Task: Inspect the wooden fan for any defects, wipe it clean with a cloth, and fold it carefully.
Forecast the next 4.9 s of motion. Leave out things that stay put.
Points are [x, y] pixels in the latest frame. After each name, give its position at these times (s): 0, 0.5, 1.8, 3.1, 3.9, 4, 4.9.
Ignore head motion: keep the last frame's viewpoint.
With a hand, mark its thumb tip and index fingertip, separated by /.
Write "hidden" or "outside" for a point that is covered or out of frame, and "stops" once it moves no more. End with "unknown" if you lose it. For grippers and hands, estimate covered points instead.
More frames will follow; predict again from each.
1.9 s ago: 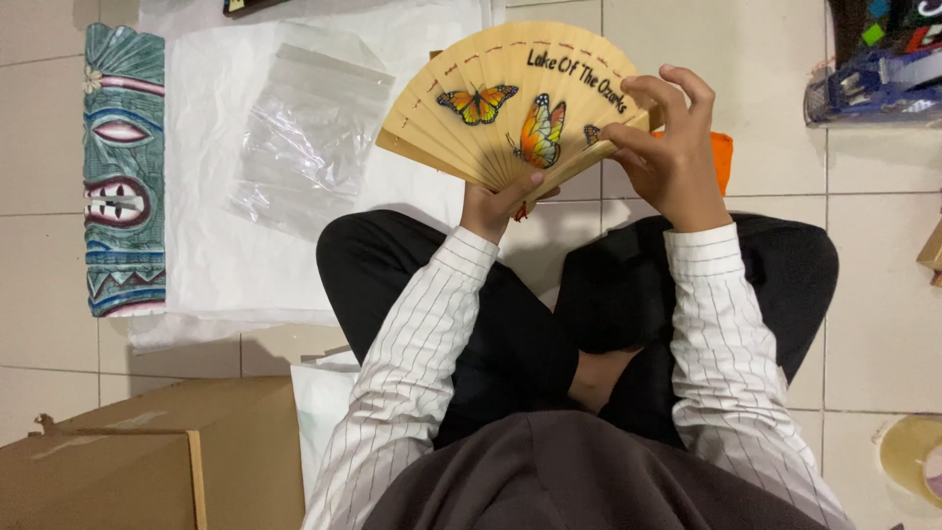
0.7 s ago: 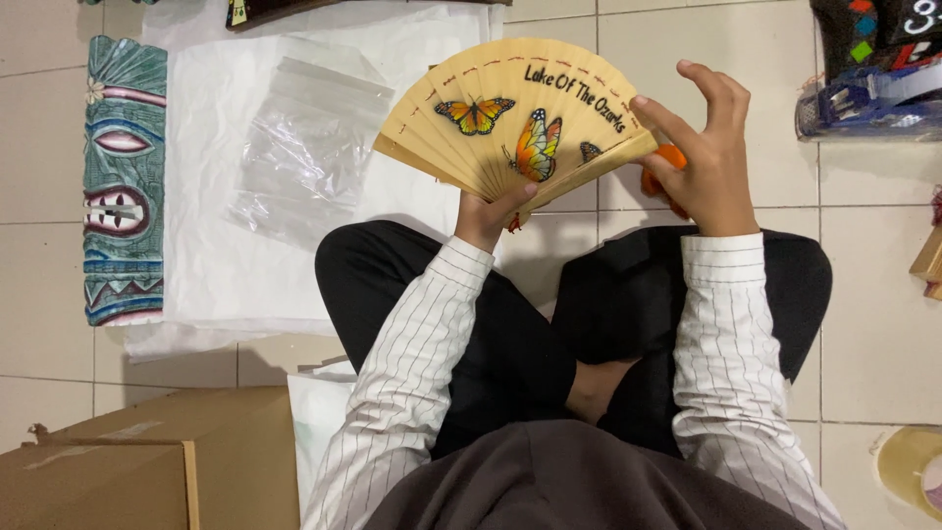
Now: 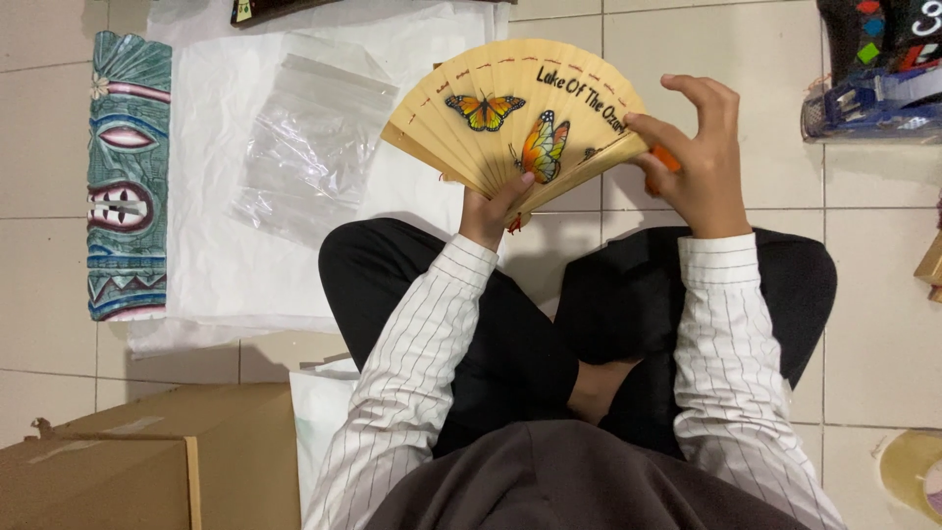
left hand: [530, 174]/[511, 137] [527, 171]/[511, 137] [528, 172]/[513, 140] [529, 167]/[513, 132] [542, 177]/[526, 140] [541, 176]/[528, 144] [545, 171]/[535, 150]
right hand: [620, 144]/[630, 116] [594, 147]/[603, 146] [635, 138]/[641, 114] [649, 136]/[644, 103] [658, 135]/[649, 120] [631, 140]/[635, 124] [593, 161]/[599, 147]

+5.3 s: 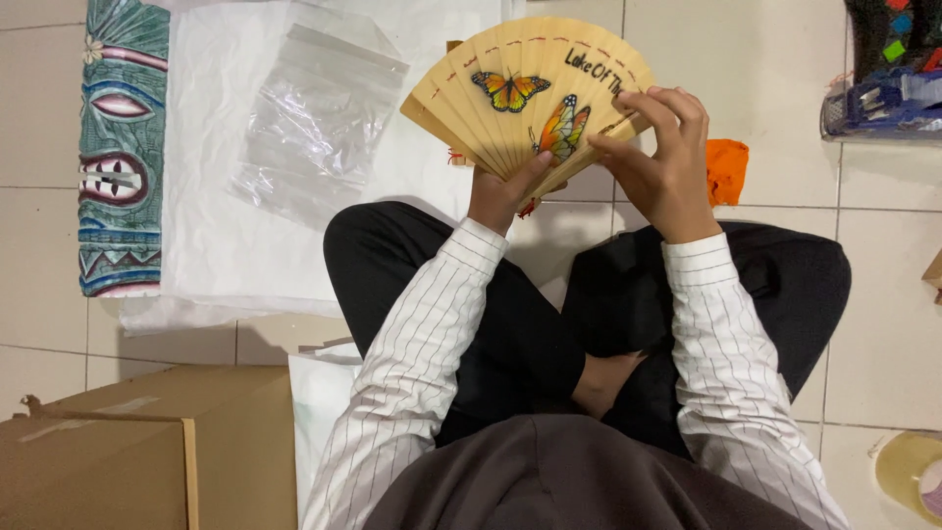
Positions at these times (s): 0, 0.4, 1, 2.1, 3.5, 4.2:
wooden folding fan with butterflies: [528, 103] [518, 100] [563, 123] [587, 122] [544, 79] [540, 75]
left hand: [552, 157]/[541, 134] [547, 155]/[523, 123] [579, 180]/[560, 159] [583, 176]/[581, 177] [514, 137]/[491, 122] [501, 133]/[480, 116]
right hand: [584, 145]/[593, 132] [717, 162]/[750, 152] [677, 99]/[687, 78] [678, 101]/[677, 96] [647, 112]/[640, 112] [620, 122]/[630, 114]

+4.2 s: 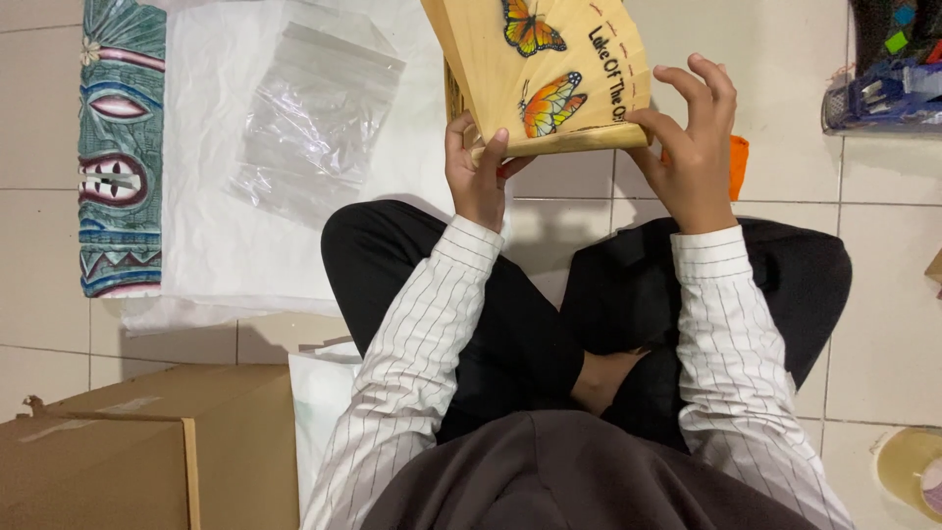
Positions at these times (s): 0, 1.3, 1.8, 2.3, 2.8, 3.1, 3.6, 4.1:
wooden folding fan with butterflies: [539, 74] [549, 71] [551, 64] [556, 65] [559, 66] [550, 63] [560, 61] [567, 63]
left hand: [500, 132]/[479, 115] [524, 140]/[496, 109] [529, 143]/[508, 112] [535, 145]/[514, 113] [536, 145]/[516, 114] [526, 140]/[506, 111] [530, 138]/[511, 109] [534, 143]/[516, 114]
right hand: [621, 121]/[630, 113] [607, 127]/[634, 105] [601, 145]/[611, 117] [579, 147]/[584, 127] [576, 149]/[584, 131] [635, 137]/[657, 84] [651, 117]/[663, 100] [617, 136]/[625, 115]

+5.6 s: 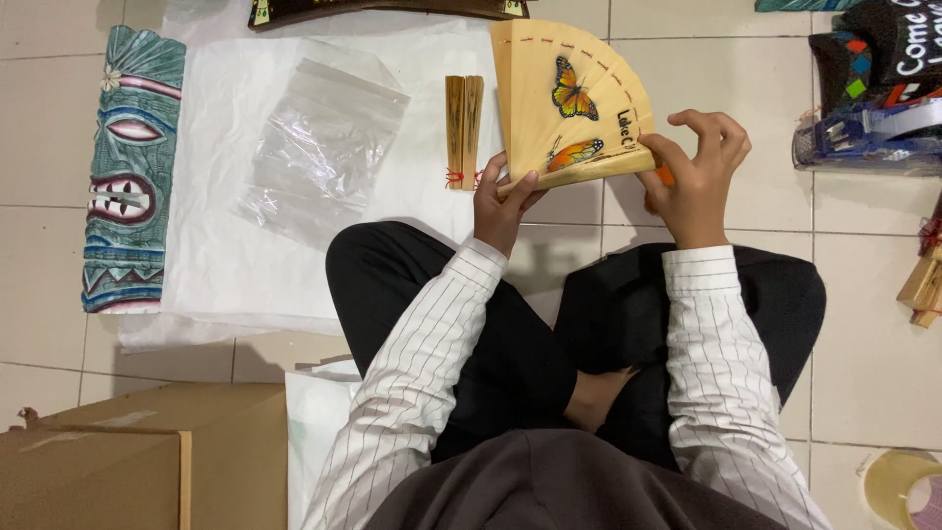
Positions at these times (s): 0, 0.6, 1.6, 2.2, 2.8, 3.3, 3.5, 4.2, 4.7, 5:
wooden folding fan with butterflies: [570, 105] [573, 101] [582, 109] [605, 127] [597, 122] [567, 105] [560, 102] [585, 115] [586, 116] [593, 124]
left hand: [533, 174]/[518, 148] [535, 173]/[521, 146] [543, 180]/[526, 150] [559, 194]/[547, 163] [550, 187]/[535, 155] [532, 177]/[516, 150] [529, 175]/[512, 148] [546, 188]/[528, 155] [544, 185]/[528, 154] [554, 186]/[539, 155]
right hand: [634, 147]/[644, 140] [600, 169]/[609, 150] [609, 160]/[614, 157] [603, 170]/[607, 171] [612, 159]/[618, 161] [670, 137]/[662, 142] [680, 138]/[680, 134] [589, 162]/[652, 120] [648, 135]/[648, 129] [650, 140]/[647, 137]

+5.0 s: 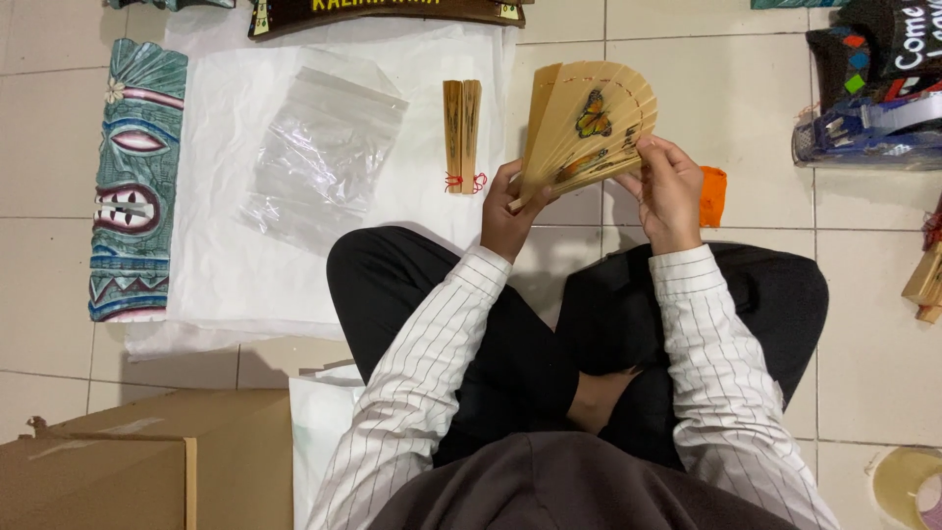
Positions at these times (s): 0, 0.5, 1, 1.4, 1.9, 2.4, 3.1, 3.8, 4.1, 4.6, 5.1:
wooden folding fan with butterflies: [586, 127] [555, 120] [552, 119] [563, 123] [566, 123] [565, 122] [557, 122] [568, 121] [575, 121] [552, 119] [561, 121]
left hand: [548, 189]/[533, 158] [537, 178]/[524, 156] [534, 176]/[521, 158] [526, 172]/[535, 172] [522, 176]/[520, 167] [527, 169]/[533, 164] [521, 173]/[526, 167] [528, 174]/[533, 171] [523, 180]/[533, 184] [505, 182]/[513, 175] [507, 184]/[517, 178]
right hand: [644, 142]/[641, 138] [641, 143]/[643, 119] [620, 187]/[620, 127] [621, 174]/[626, 141] [624, 175]/[633, 146] [635, 159]/[633, 147] [614, 167]/[629, 133] [563, 185]/[563, 173] [551, 190]/[555, 186] [624, 152]/[640, 121] [646, 154]/[649, 116]

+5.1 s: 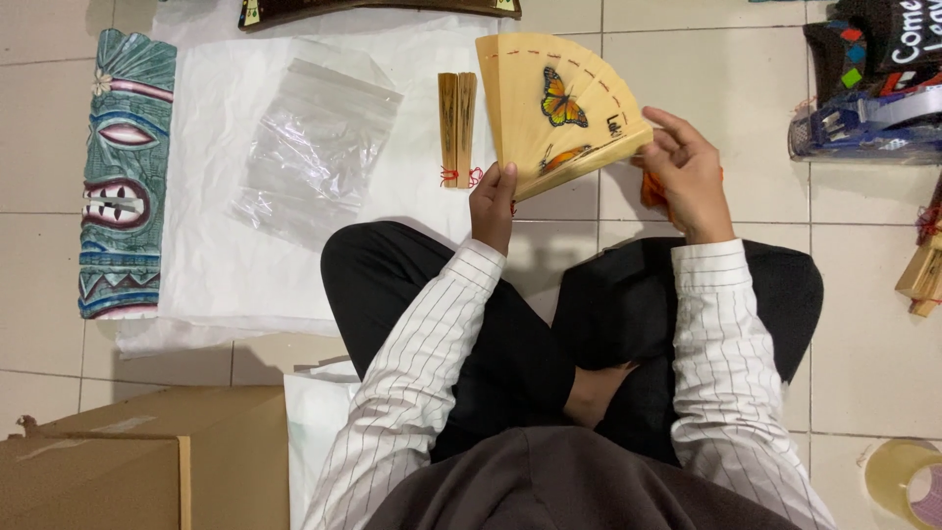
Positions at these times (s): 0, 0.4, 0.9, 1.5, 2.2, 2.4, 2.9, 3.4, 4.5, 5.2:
wooden folding fan with butterflies: [556, 113] [565, 117] [561, 117] [564, 119] [573, 118] [574, 119] [574, 119] [570, 118] stops
left hand: [503, 177]/[512, 171] [508, 177]/[516, 170] [510, 179]/[512, 169] [520, 169]/[502, 200] [527, 170]/[512, 197] [528, 170]/[510, 198] [529, 169]/[535, 185] [524, 170]/[510, 197] [522, 173]/[529, 182] [515, 175]/[520, 171]
right hand: [641, 147]/[645, 109] [625, 141]/[635, 119] [663, 124]/[640, 111] [637, 153]/[632, 121] [649, 141]/[644, 129] [646, 137]/[644, 130] [654, 135]/[643, 130] [592, 158]/[592, 151] [550, 178]/[560, 169] [597, 148]/[601, 141]

